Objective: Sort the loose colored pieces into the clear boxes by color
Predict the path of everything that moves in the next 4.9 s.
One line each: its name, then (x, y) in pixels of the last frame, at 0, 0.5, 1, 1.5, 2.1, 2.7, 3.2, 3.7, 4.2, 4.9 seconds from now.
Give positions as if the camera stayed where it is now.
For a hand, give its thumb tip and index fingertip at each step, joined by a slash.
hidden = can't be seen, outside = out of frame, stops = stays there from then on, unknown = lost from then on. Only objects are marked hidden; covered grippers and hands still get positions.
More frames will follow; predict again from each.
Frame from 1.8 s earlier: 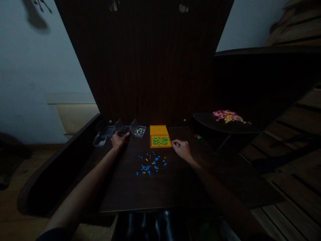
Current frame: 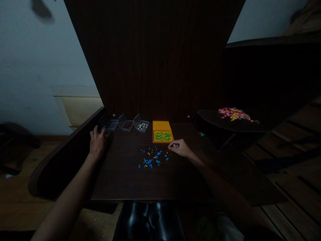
clear plastic box with white label: (106, 134) (106, 138) (110, 138) (110, 140) (109, 139) (111, 138) (110, 139) (110, 139) (113, 138) (145, 138)
left hand: (105, 136)/(107, 130) (106, 139)/(104, 130) (112, 140)/(107, 130) (112, 140)/(107, 129) (113, 140)/(107, 129) (113, 142)/(108, 129) (113, 141)/(108, 130) (113, 142)/(109, 129) (118, 141)/(110, 128) (146, 143)/(144, 135)
right hand: (169, 147)/(169, 149) (168, 153)/(166, 153) (162, 158)/(160, 158) (160, 160)/(158, 161) (161, 162)/(159, 161) (169, 141)/(169, 142) (165, 136)/(166, 138) (166, 135)/(166, 137) (170, 152)/(166, 152) (170, 156)/(168, 157)

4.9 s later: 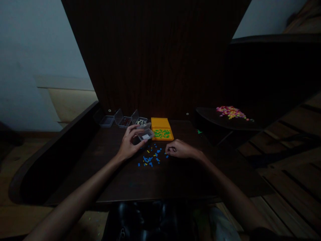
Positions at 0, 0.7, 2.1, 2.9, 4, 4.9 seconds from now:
left hand: (146, 141)/(143, 132) (147, 139)/(142, 124) (150, 143)/(146, 128) (150, 143)/(146, 128) (151, 145)/(149, 130) (146, 141)/(142, 126)
right hand: (169, 154)/(167, 155) (169, 154)/(166, 154) (165, 160)/(163, 156) (162, 156)/(161, 156) (154, 136)/(152, 138) (156, 156)/(155, 155)

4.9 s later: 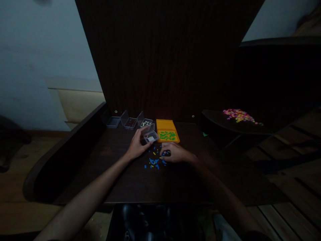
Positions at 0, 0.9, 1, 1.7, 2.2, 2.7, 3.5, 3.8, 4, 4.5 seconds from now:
clear plastic box with white label: (150, 136) (157, 143) (157, 143) (154, 139) (154, 141) (152, 138) (153, 139) (157, 144) stops
left hand: (152, 143)/(148, 128) (159, 151)/(158, 134) (159, 150)/(158, 134) (157, 148)/(154, 132) (157, 148)/(155, 132) (155, 145)/(152, 130) (156, 147)/(154, 131) (159, 151)/(159, 134) stops
right hand: (162, 158)/(161, 157) (162, 143)/(161, 144) (163, 142)/(162, 144) (164, 149)/(159, 142) (162, 150)/(159, 145) (162, 149)/(160, 148) (161, 145)/(160, 145) (160, 144)/(160, 144) (161, 146)/(159, 145) (162, 147)/(160, 146)

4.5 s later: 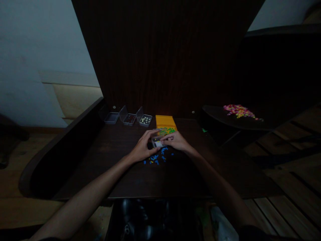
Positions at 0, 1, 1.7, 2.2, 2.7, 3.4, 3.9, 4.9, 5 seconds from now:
clear plastic box with white label: (157, 141) (158, 142) (159, 141) (158, 140) (156, 139) (150, 133) (151, 134) (156, 138) (155, 138)
left hand: (160, 148)/(160, 132) (159, 149)/(161, 132) (159, 148)/(160, 132) (159, 148)/(159, 131) (158, 146)/(158, 130) (152, 139)/(150, 124) (154, 141)/(152, 126) (157, 146)/(157, 130) (156, 145)/(156, 130)
right hand: (162, 143)/(160, 142) (164, 150)/(158, 142) (162, 151)/(158, 139) (161, 156)/(154, 140) (161, 153)/(155, 139) (155, 150)/(155, 149) (158, 142)/(157, 142) (167, 156)/(167, 156) (167, 159)/(167, 158)

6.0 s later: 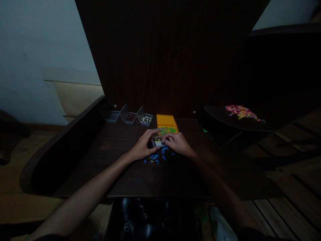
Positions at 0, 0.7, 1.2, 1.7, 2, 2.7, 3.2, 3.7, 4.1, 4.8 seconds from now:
right hand: (164, 140)/(163, 141) (163, 141)/(163, 142) (157, 159)/(155, 160) (161, 157)/(158, 158) (158, 160)/(155, 160) (157, 159)/(155, 160) (165, 143)/(163, 144) (163, 146)/(161, 147) (167, 144)/(164, 144) (152, 160)/(149, 158)

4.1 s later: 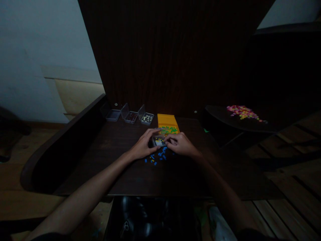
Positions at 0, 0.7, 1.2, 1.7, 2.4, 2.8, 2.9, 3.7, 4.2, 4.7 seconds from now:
left hand: (160, 148)/(162, 131) (158, 144)/(158, 128) (158, 144)/(158, 128) (158, 144)/(158, 129) (157, 143)/(157, 128) (157, 142)/(157, 127) (157, 142)/(157, 126) (157, 142)/(156, 126) (155, 142)/(156, 126) (161, 150)/(165, 134)
right hand: (168, 144)/(165, 143) (152, 159)/(149, 158) (156, 161)/(153, 161) (155, 161)/(154, 159) (154, 157)/(153, 155) (154, 157)/(153, 156) (154, 158)/(153, 158) (153, 157)/(152, 157) (157, 157)/(155, 155) (164, 147)/(163, 145)

